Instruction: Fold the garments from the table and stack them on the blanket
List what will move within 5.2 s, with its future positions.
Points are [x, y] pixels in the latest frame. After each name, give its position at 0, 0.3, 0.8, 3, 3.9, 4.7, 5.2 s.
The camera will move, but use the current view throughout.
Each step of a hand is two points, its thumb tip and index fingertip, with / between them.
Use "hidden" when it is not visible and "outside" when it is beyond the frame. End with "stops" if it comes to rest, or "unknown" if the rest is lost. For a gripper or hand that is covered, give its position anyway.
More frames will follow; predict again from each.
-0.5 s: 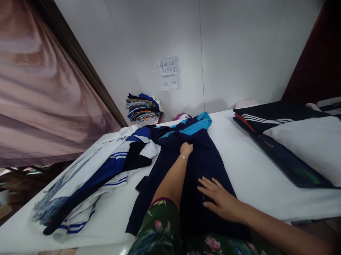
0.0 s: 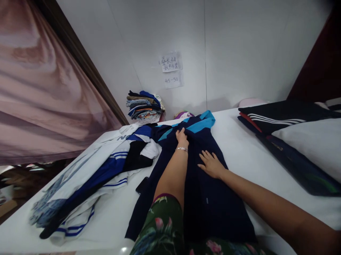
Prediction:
navy and turquoise hooded jacket: [194, 171] [192, 170] [192, 166] [193, 165] [193, 169] [190, 163] [190, 162]
left hand: [184, 129]/[181, 129] [174, 135]/[175, 134] [177, 132]/[175, 131] [189, 186]/[200, 180] [198, 203]/[201, 190] [208, 196]/[207, 182] [206, 195]/[206, 182]
right hand: [199, 163]/[199, 154] [200, 161]/[199, 153] [200, 156]/[198, 150] [219, 145]/[216, 144] [224, 184]/[220, 166] [207, 124]/[211, 118] [202, 126]/[205, 121]

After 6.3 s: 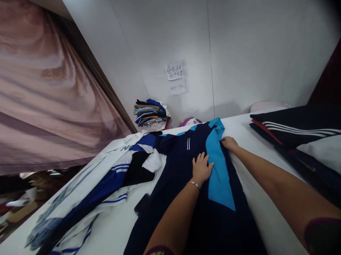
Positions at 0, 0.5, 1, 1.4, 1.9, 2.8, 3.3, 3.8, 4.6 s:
navy and turquoise hooded jacket: [198, 174] [198, 173] [198, 173] [199, 174] [201, 176] [198, 184] [200, 190] [197, 188] [199, 186]
left hand: [213, 164]/[209, 155] [215, 165]/[212, 154] [221, 171]/[219, 162] [221, 170]/[219, 162] [222, 170]/[220, 163] [203, 155]/[205, 154] [199, 206]/[193, 193] [199, 216]/[194, 197] [175, 196]/[170, 192]
right hand: [219, 141]/[220, 142] [213, 126]/[214, 126] [218, 127]/[220, 126] [209, 142]/[210, 137] [211, 151]/[210, 146] outside/[222, 234] outside outside/[210, 252] outside

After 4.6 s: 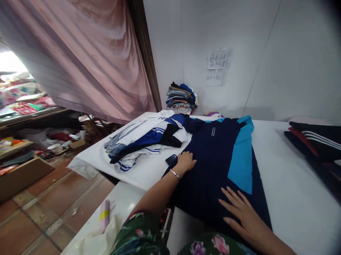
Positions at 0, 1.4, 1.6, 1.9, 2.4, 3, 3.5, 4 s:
navy and turquoise hooded jacket: [217, 160] [215, 157] [215, 157] [218, 156] [217, 155] [216, 152] [217, 161] [216, 161]
left hand: [196, 160]/[192, 157] [206, 148]/[208, 144] [193, 132]/[193, 130] [191, 124]/[186, 125] unknown
right hand: [225, 219]/[215, 200] [220, 183]/[222, 169] [221, 184]/[222, 170] [221, 185]/[221, 170] [222, 186]/[221, 170] [222, 183]/[222, 169] [230, 160]/[230, 155] [231, 147]/[230, 145]

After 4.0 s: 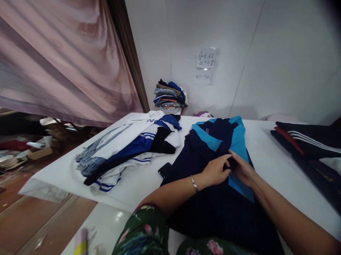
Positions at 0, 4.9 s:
navy and turquoise hooded jacket: [215, 169] [223, 168]
left hand: [228, 170]/[233, 156] [218, 138]/[212, 132]
right hand: [230, 152]/[227, 149] [212, 220]/[198, 197]

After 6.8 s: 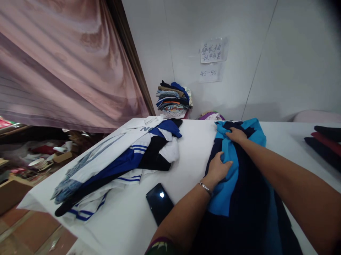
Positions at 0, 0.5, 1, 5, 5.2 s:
navy and turquoise hooded jacket: [242, 188] [239, 192] [238, 201] [217, 214] [223, 232]
left hand: [232, 162]/[222, 152] [224, 164]/[216, 155] [215, 195]/[201, 176] [157, 170]/[160, 153] [212, 185]/[209, 170]
right hand: [226, 133]/[229, 130] [235, 135]/[235, 129] [279, 186]/[279, 175] unknown

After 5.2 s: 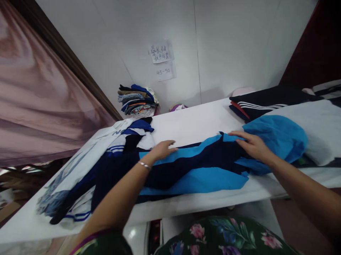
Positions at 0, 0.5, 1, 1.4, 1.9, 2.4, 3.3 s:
left hand: [176, 149]/[175, 143] [194, 155]/[190, 148] [191, 155]/[189, 155] [191, 150]/[185, 153] [187, 148]/[182, 150] [188, 144]/[184, 148] [188, 147]/[183, 146]
right hand: [235, 142]/[230, 135] [221, 141]/[213, 137] [222, 144]/[220, 144] [219, 141]/[218, 140] [223, 137]/[221, 135] [224, 140]/[219, 138] [218, 142]/[223, 143]

